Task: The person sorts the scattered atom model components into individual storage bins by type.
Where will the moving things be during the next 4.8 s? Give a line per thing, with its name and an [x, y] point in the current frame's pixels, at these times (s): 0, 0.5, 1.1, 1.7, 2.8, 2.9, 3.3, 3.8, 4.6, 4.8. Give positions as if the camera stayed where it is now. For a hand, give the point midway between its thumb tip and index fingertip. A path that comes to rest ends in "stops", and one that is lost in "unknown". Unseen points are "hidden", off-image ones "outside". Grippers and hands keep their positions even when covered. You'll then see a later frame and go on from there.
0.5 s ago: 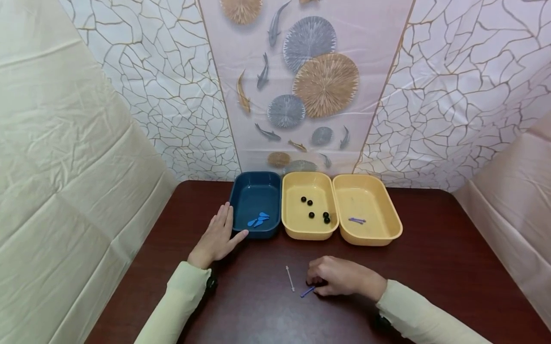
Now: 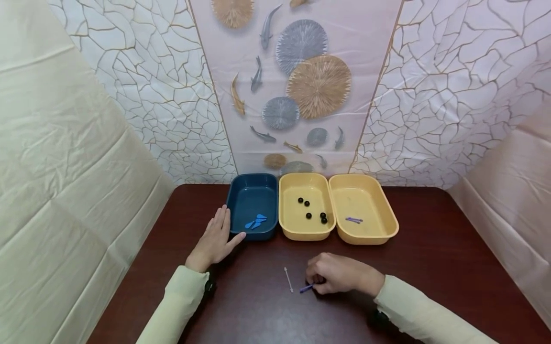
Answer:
short purple connector link: [307, 288] [322, 259] [353, 221] [360, 208] [348, 194] stops
right hand: [318, 286] [334, 260] [362, 223] [369, 211] [346, 222] [341, 227] [324, 248] [304, 266] [288, 271] [287, 272]

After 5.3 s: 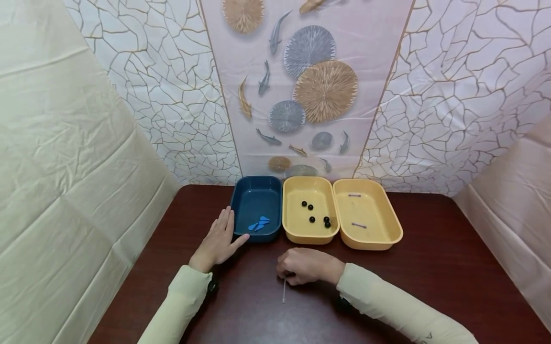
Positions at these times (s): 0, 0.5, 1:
long gray connector link: [284, 290] [294, 279] [330, 253]
right hand: [290, 278] [303, 268] [340, 245]

